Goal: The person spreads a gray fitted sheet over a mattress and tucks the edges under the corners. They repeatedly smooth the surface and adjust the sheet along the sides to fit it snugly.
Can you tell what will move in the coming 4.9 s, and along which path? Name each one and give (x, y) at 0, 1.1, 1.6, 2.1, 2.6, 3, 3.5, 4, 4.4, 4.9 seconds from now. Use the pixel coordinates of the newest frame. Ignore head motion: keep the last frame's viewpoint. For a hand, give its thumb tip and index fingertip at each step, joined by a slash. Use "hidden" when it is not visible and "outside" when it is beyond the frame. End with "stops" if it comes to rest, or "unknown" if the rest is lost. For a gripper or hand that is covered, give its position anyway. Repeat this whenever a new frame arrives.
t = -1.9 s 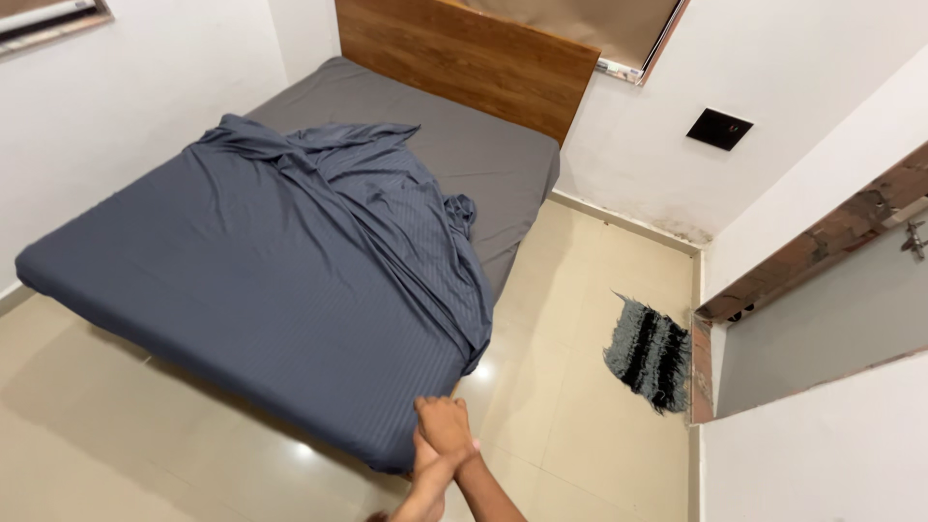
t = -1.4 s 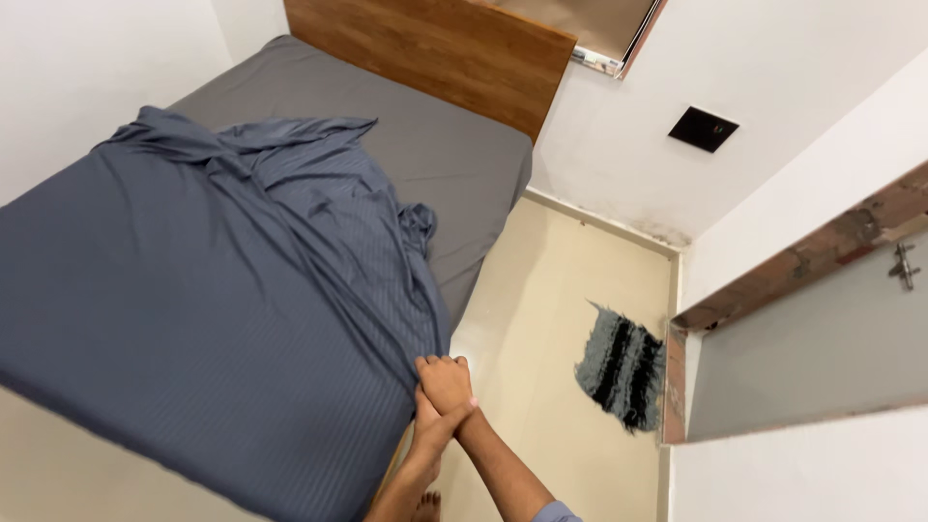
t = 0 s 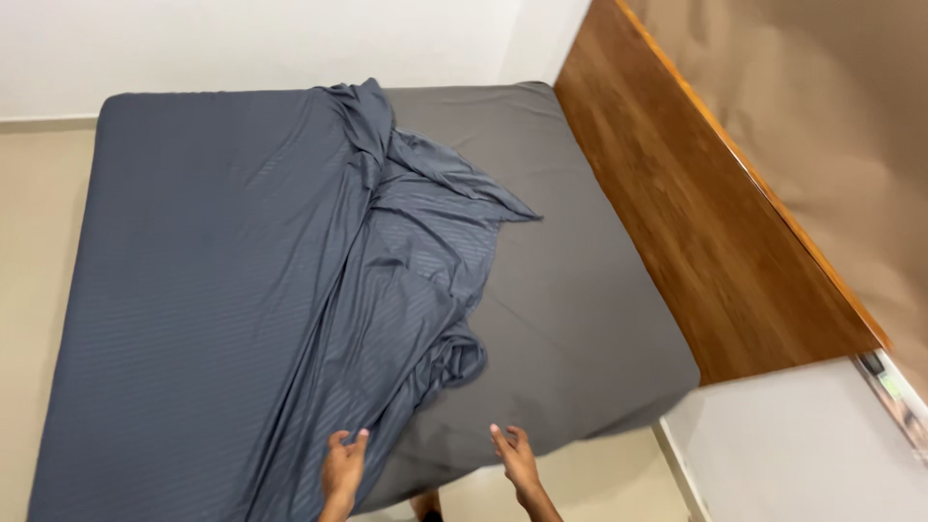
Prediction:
blue-gray striped bed sheet: (276, 297) (354, 255) (344, 280) (358, 290) (355, 285) (368, 240) (382, 224) (362, 195) (348, 204) (388, 187)
left hand: (367, 430)/(345, 430) (393, 403)/(386, 400) (447, 383)/(438, 384) (481, 420)/(469, 419) (428, 354)/(407, 351) (447, 265)/(411, 243) (467, 217)/(421, 196) (476, 235)/(429, 213) (479, 241)/(433, 224) (476, 240)/(427, 225)
right hand: (494, 427)/(511, 427) (530, 223)/(533, 220) (507, 304)/(483, 268) (550, 332)/(549, 313) (493, 251)/(505, 231) (565, 206)/(563, 200) (516, 191)/(521, 172) (470, 142)/(484, 117) (450, 171)/(452, 166) (502, 140)/(507, 121)

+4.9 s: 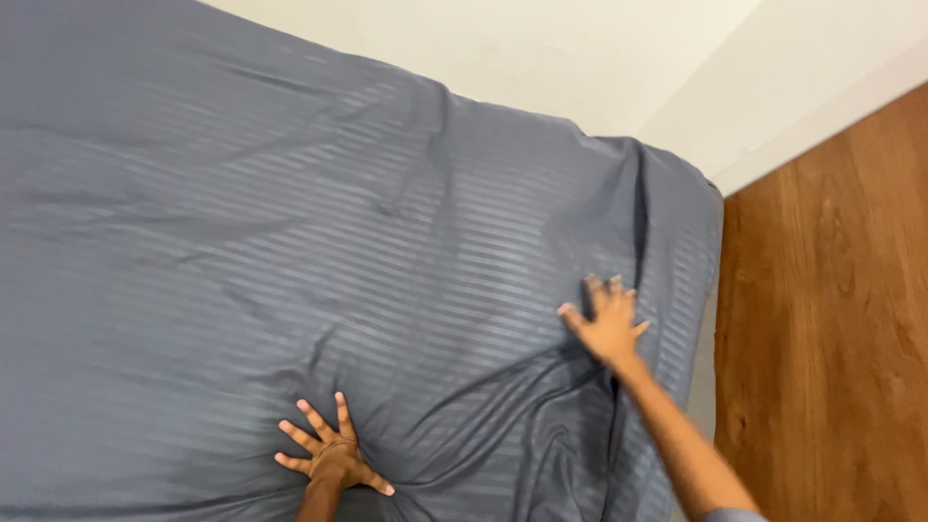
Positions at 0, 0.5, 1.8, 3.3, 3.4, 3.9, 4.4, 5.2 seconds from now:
blue-gray striped bed sheet: (319, 283) (335, 283) (317, 359) (329, 340) (326, 357) (185, 442) (46, 472) outside
left hand: (393, 487)/(334, 393) (392, 484)/(327, 389) outside outside outside outside outside outside
right hand: (562, 314)/(593, 281) (599, 378)/(636, 346) outside/(646, 507) outside outside outside outside outside

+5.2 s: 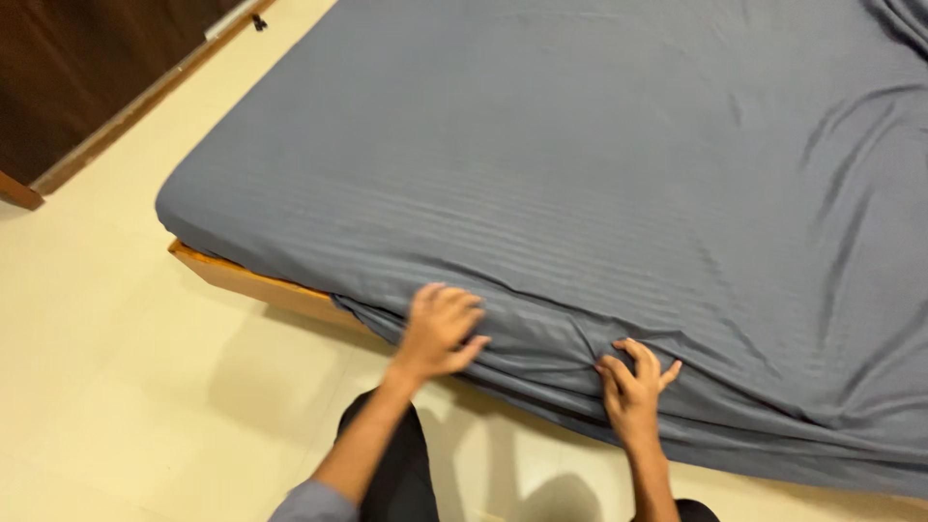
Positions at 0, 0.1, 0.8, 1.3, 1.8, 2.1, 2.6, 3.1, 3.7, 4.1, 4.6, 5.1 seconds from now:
blue-gray striped bed sheet: (580, 181) (549, 191) (546, 210) (551, 195) (558, 194) (557, 194) (560, 195) (556, 192) (547, 188) (546, 199) (550, 192) (548, 192)
left hand: (481, 338)/(476, 314) (396, 322)/(397, 305) (361, 344)/(366, 328) (397, 339)/(395, 325) (429, 360)/(425, 349) (422, 352)/(429, 338) (435, 368)/(422, 346) (409, 358)/(411, 326) (382, 358)/(372, 313) (326, 305)/(348, 257) (330, 290)/(365, 259) (333, 306)/(362, 272)
right hand: (597, 366)/(599, 360) (572, 376)/(574, 372) (481, 426)/(523, 400) (517, 374)/(526, 375) (487, 377)/(513, 363) (471, 431)/(484, 386) (442, 402)/(469, 349) (410, 400)/(429, 333) (363, 383)/(384, 320) (343, 388)/(380, 320) (352, 387)/(384, 323) (311, 382)/(351, 327)

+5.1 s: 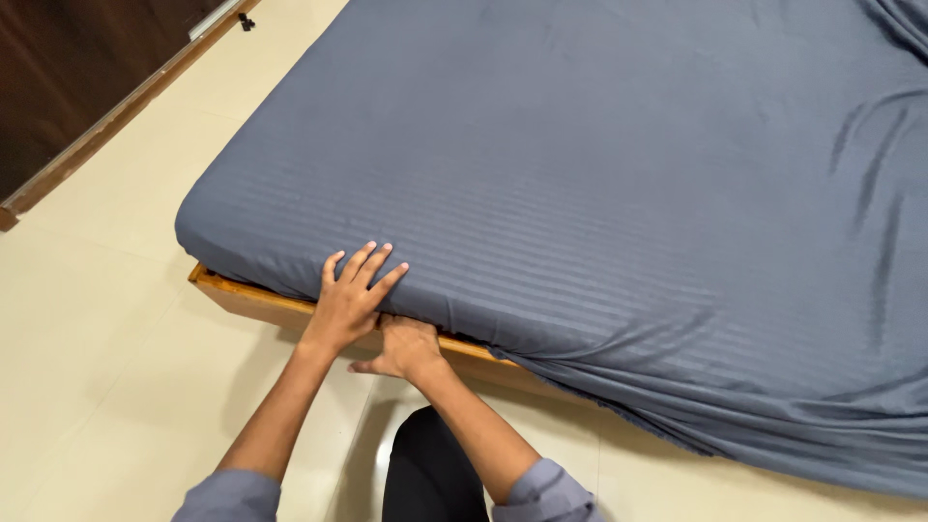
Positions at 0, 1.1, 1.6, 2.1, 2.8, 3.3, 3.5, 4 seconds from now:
blue-gray striped bed sheet: (594, 188) (644, 187) (634, 176) (646, 170) (661, 168) (661, 166) (665, 162) (671, 165)
left hand: (372, 299)/(405, 265) (523, 347)/(545, 305) (528, 331)/(534, 311) (557, 344)/(548, 300) (592, 330)/(607, 318) (598, 339)/(602, 337) (594, 343)/(591, 349) (601, 351)/(583, 330)
right hand: (350, 374)/(386, 319) (500, 415)/(559, 351) (502, 403)/(559, 345) (603, 426)/(665, 383) (625, 417)/(671, 377) (617, 427)/(647, 374) (625, 390)/(635, 362) (671, 436)/(720, 390)

